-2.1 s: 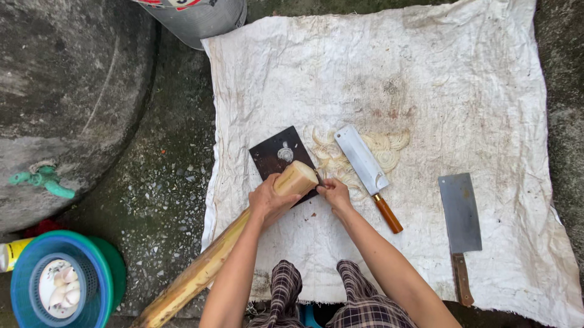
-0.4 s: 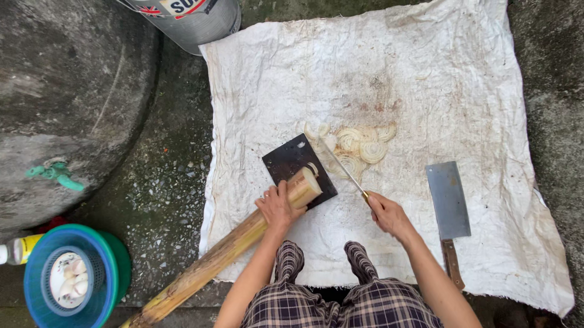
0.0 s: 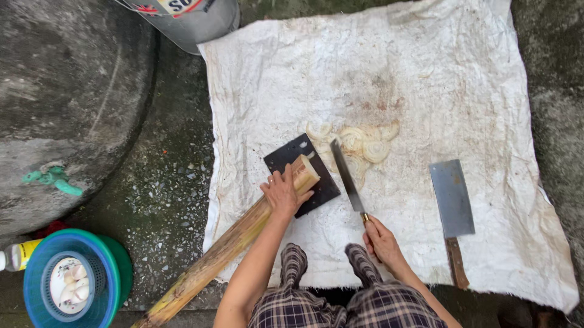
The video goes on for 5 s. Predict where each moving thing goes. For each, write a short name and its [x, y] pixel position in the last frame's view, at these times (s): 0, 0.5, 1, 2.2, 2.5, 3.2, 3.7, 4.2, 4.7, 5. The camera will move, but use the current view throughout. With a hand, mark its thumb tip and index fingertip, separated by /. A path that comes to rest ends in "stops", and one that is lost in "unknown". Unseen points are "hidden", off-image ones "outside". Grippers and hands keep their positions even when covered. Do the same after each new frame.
long banana stem: [225, 247] [220, 249] [221, 251] [221, 249] [220, 249] [222, 248] [223, 247] [218, 251] stops
shiny cleaver with orange handle: [356, 196] [341, 205] [329, 195] [349, 214] [328, 194] [322, 179] [321, 172] [339, 198] [340, 205] [319, 182]
left hand: [312, 194]/[287, 165] [308, 180]/[288, 168] [314, 185]/[292, 170] [311, 183]/[291, 171] [311, 184]/[291, 171] [313, 182]/[290, 174] [313, 183]/[289, 173] [313, 184]/[291, 172] [308, 185]/[292, 170] [315, 186]/[291, 175]
right hand: [367, 223]/[361, 217] [360, 233]/[359, 220] [347, 217]/[343, 203] [370, 240]/[362, 224] [345, 215]/[340, 200] [337, 197]/[335, 186] [335, 186]/[332, 177] [358, 224]/[354, 210] [358, 230]/[353, 214] [336, 203]/[332, 191]

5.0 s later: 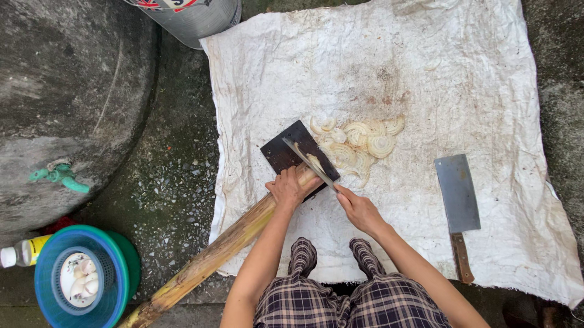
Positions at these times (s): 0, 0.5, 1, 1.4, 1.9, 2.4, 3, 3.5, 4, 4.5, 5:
long banana stem: [222, 249] [224, 246] [223, 244] [222, 245] [223, 242] [226, 239] [221, 245] [224, 245] [225, 244] [232, 235] [230, 233]
shiny cleaver with orange handle: [323, 177] [328, 174] [347, 200] [347, 209] [346, 199] [348, 182] [347, 203] [322, 175] [331, 180] [358, 169] [379, 162]
left hand: [319, 181]/[295, 170] [319, 183]/[294, 170] [317, 179]/[294, 168] [314, 179]/[294, 166] [313, 174]/[294, 168] [312, 174]/[294, 167] [311, 177]/[295, 168] [316, 178]/[293, 166] [314, 177]/[293, 168] [309, 175]/[290, 167] [308, 190]/[287, 162]
right hand: [340, 198]/[337, 186] [340, 190]/[337, 180] [367, 225]/[361, 211] [365, 233]/[360, 220] [362, 221]/[357, 207] [356, 198]/[350, 194] [372, 227]/[365, 212] [341, 195]/[337, 184] [347, 199]/[343, 188] [358, 168]/[353, 178] [368, 196]/[373, 174]

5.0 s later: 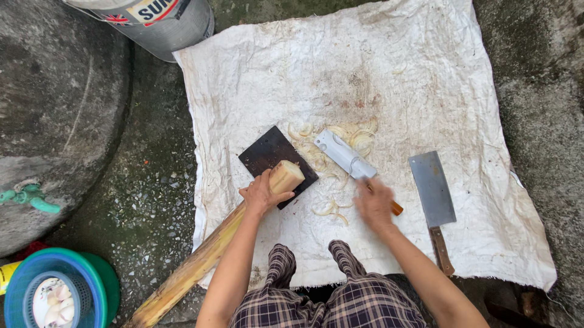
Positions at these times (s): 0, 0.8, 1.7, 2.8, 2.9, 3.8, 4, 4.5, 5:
black cutting board: [278, 167] [278, 167] [288, 178] [284, 175] stops
shiny cleaver with orange handle: [359, 170] [359, 170] [359, 170] [328, 187] [324, 192] [318, 181] [323, 185] [334, 203] [314, 181]
left hand: [293, 197]/[271, 170] [287, 209]/[272, 170] [288, 194]/[270, 159] [297, 176]/[273, 159] [297, 176]/[272, 162] [304, 179]/[279, 169] [305, 180]/[279, 170] [300, 179]/[279, 171] [301, 179]/[277, 170]
right hand: [352, 198]/[355, 177] [334, 168]/[339, 152] [323, 203]/[327, 213] [350, 213]/[346, 197] [347, 218]/[343, 203] [339, 203]/[335, 192] [344, 205]/[341, 195] [357, 226]/[351, 213] [334, 203]/[331, 192]

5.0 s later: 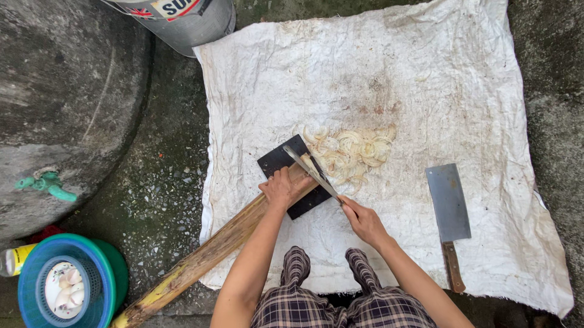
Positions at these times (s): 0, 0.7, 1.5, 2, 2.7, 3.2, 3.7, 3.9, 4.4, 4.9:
long banana stem: [218, 246] [225, 242] [235, 222] [245, 209] [242, 217] [225, 238] [212, 249] [211, 249] [218, 245] [220, 243]
shiny cleaver with orange handle: [326, 186] [320, 171] [356, 183] [356, 183] [356, 183] [354, 177] [340, 207] [340, 206] [328, 188] [316, 168]
left hand: [311, 181]/[288, 170] [312, 181]/[288, 171] [306, 176]/[284, 167] [301, 175]/[279, 165] [305, 174]/[285, 161] [312, 175]/[290, 161] stops
right hand: [344, 208]/[340, 196] [330, 186]/[329, 178] [444, 270]/[445, 273] unknown

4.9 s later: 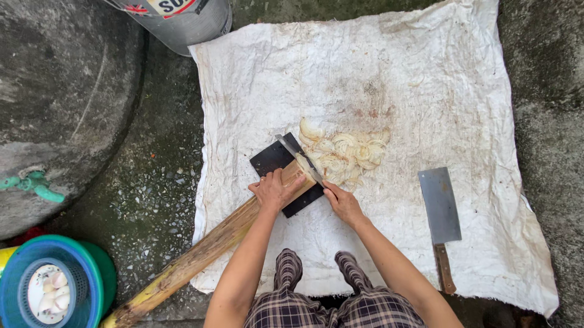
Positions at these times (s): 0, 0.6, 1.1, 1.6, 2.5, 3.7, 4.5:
shiny cleaver with orange handle: [312, 170] [336, 216] [316, 182] [327, 193] [336, 202] [311, 170] [339, 209]
right hand: [324, 188]/[322, 178] [354, 244]/[351, 229] [327, 209]/[326, 199] [336, 214]/[334, 203] [356, 224]/[350, 208] [322, 190]/[320, 181] [358, 238]/[354, 224]

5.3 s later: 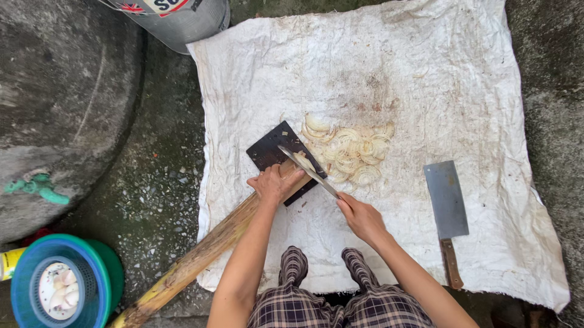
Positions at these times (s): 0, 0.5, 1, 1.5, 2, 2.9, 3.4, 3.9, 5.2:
shiny cleaver with orange handle: [321, 181] [312, 171] [333, 190] [337, 208] [313, 175] [332, 173] [333, 201] [324, 192] [341, 176]
left hand: [305, 175]/[280, 169] [305, 178]/[281, 170] [302, 176]/[280, 169] [299, 173]/[278, 169] [301, 172]/[278, 170] [292, 166]/[275, 167] [295, 169]/[276, 163] [298, 172]/[278, 163] [292, 165]/[275, 159]
right hand: [339, 202]/[338, 193] [325, 187]/[325, 178] [352, 214]/[349, 204] [357, 236]/[354, 223] [329, 197]/[327, 189] [340, 191]/[339, 185] [355, 227]/[351, 215] [340, 213]/[338, 202] [350, 195]/[347, 191]

